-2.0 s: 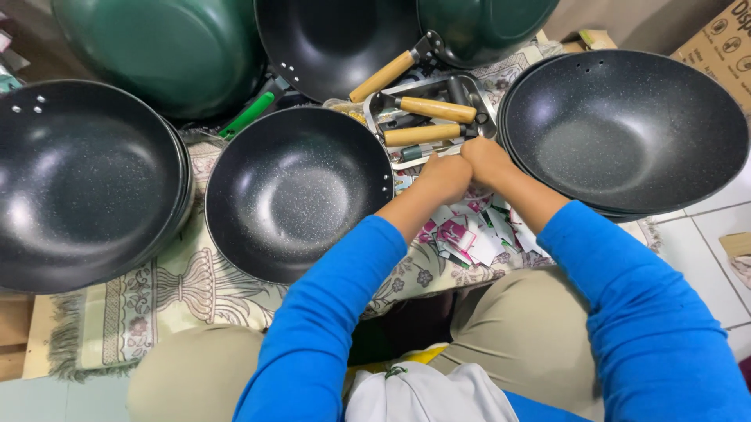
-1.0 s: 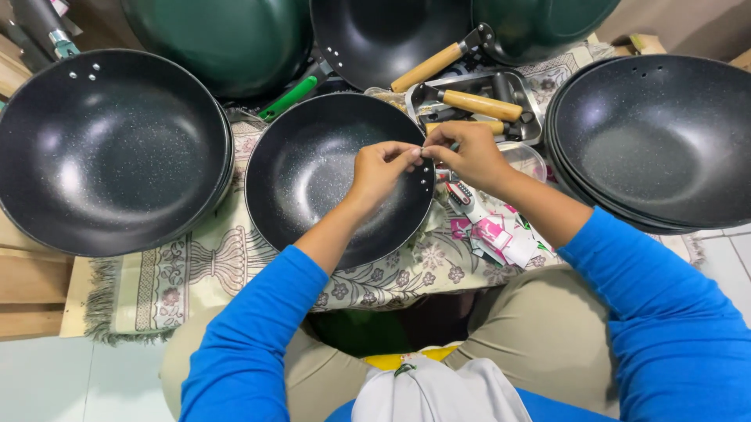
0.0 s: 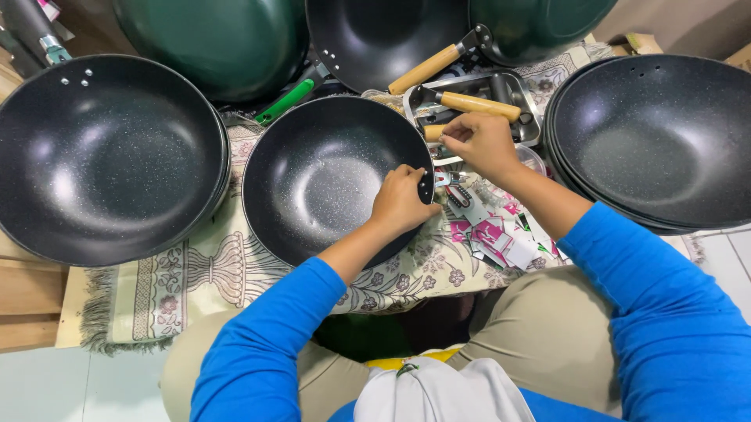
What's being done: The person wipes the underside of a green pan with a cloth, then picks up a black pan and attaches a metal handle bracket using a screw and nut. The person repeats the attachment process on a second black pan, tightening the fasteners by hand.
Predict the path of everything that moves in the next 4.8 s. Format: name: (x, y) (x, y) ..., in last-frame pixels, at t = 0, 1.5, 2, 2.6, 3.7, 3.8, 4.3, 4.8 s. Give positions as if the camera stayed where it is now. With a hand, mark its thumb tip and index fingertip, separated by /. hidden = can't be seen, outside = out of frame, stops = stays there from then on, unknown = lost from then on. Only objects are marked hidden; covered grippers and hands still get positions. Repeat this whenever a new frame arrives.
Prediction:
small black speckled pan: (337, 183) (327, 167) stops
metal handle bracket: (442, 179) (427, 138) (428, 138) (428, 138) (425, 129) (425, 130) (426, 133) (428, 135)
left hand: (441, 208)/(420, 171) (413, 162)/(403, 132) (413, 163)/(404, 132) (413, 163)/(403, 132) (409, 156)/(397, 126) (408, 158)/(398, 127) (412, 163)/(402, 127) (413, 164)/(404, 129)
right hand: (443, 140)/(444, 132) (412, 142)/(415, 125) (416, 143)/(416, 130) (417, 142)/(415, 132) (418, 138)/(415, 130) (417, 136)/(416, 127) (413, 138)/(412, 129) (416, 139)/(417, 134)

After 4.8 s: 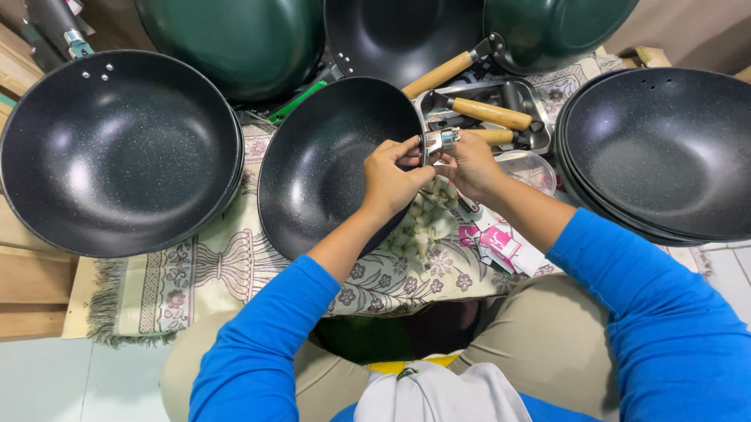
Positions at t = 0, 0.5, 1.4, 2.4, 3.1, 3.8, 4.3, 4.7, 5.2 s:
small black speckled pan: (339, 169) (339, 170) (341, 170) (346, 174) (355, 185) stops
metal handle bracket: (440, 141) (438, 140) (441, 143) (452, 156) (458, 179) stops
left hand: (425, 169)/(418, 133) (426, 168)/(416, 133) (429, 170)/(418, 137) (438, 181)/(427, 149) (461, 199)/(448, 160) (510, 184)/(510, 175) (510, 192)/(507, 189) (512, 190)/(507, 189) (514, 187)/(508, 188)
right hand: (428, 143)/(430, 139) (428, 147)/(426, 134) (429, 149)/(429, 134) (443, 128)/(439, 141) (450, 165)/(451, 158) (509, 175)/(512, 174) (516, 171)/(518, 178) stops

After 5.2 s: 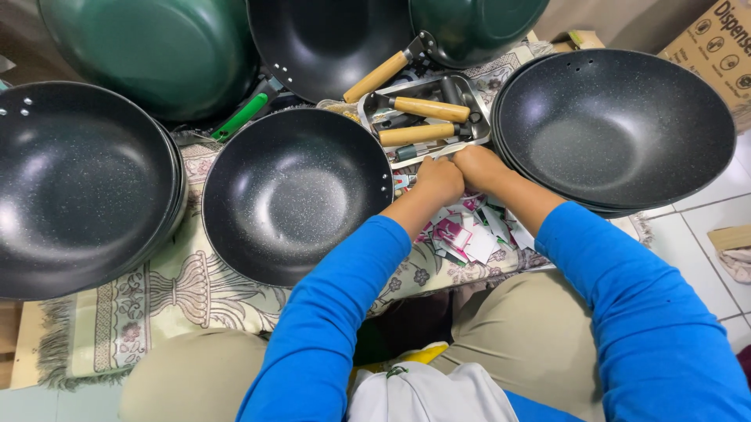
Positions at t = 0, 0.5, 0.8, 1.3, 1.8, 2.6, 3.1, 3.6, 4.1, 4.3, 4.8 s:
left hand: (458, 181)/(454, 182) (457, 178)/(453, 182) (459, 178)/(455, 184) (460, 176)/(456, 181) (459, 178)/(458, 178) (363, 151)/(373, 157) (367, 158)/(368, 159) (430, 167)/(432, 158) (448, 172)/(446, 172) (447, 179)/(445, 175) (428, 145)/(427, 140)
right hand: (460, 167)/(461, 171) (460, 165)/(463, 172) (460, 164)/(462, 171) (463, 160)/(465, 167) (458, 162)/(461, 165) (364, 156)/(367, 149) (364, 163)/(366, 158) (433, 160)/(442, 157) (456, 165)/(461, 167) (452, 165)/(460, 168) (430, 137)/(433, 135)

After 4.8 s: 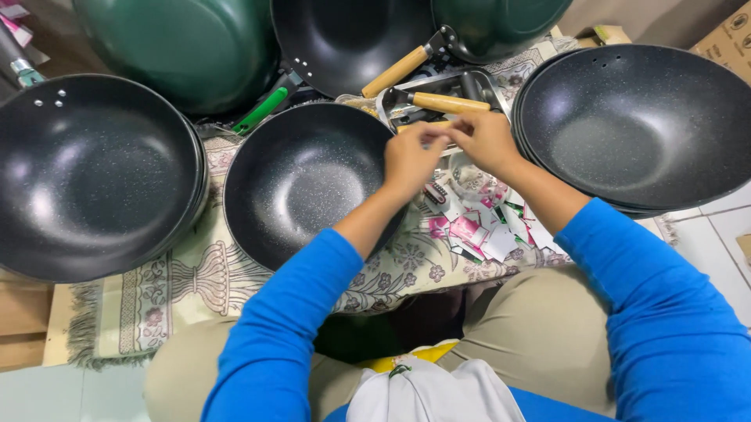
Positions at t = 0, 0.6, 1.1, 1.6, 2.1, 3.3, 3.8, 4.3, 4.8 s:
left hand: (445, 140)/(445, 134) (389, 176)/(387, 175) (401, 189)/(399, 187) (400, 191)/(398, 190) (399, 190)/(397, 190) (398, 186)/(397, 184) (397, 187)/(400, 185) (394, 195)/(401, 187) (424, 172)/(427, 162)
right hand: (448, 131)/(450, 130) (400, 155)/(406, 148) (404, 173)/(409, 176) (403, 171)/(409, 175) (403, 169)/(407, 174) (405, 169)/(407, 172) (413, 172)/(410, 170) (411, 173)/(409, 171) (449, 155)/(450, 150)

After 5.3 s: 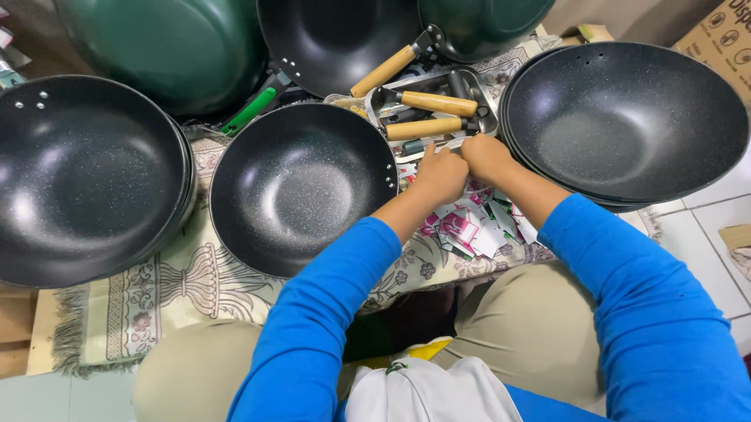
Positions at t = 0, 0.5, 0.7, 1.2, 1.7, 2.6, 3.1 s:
small black speckled pan: (304, 191) (304, 191) (304, 191) (304, 191) (304, 191) (307, 194) (279, 182)
small metal nut: hidden hidden hidden (409, 130) (376, 145) (395, 128) (403, 94)
left hand: (460, 181)/(458, 178) (463, 185)/(459, 184) (468, 178)/(467, 175) (407, 136)/(408, 125) (380, 145)/(380, 144) (401, 216)/(389, 198) (360, 178)/(357, 159)
right hand: (468, 157)/(470, 157) (471, 157)/(472, 163) (469, 158)/(471, 161) (412, 135)/(415, 131) (376, 145)/(372, 140) (394, 131)/(397, 123) (403, 98)/(405, 90)

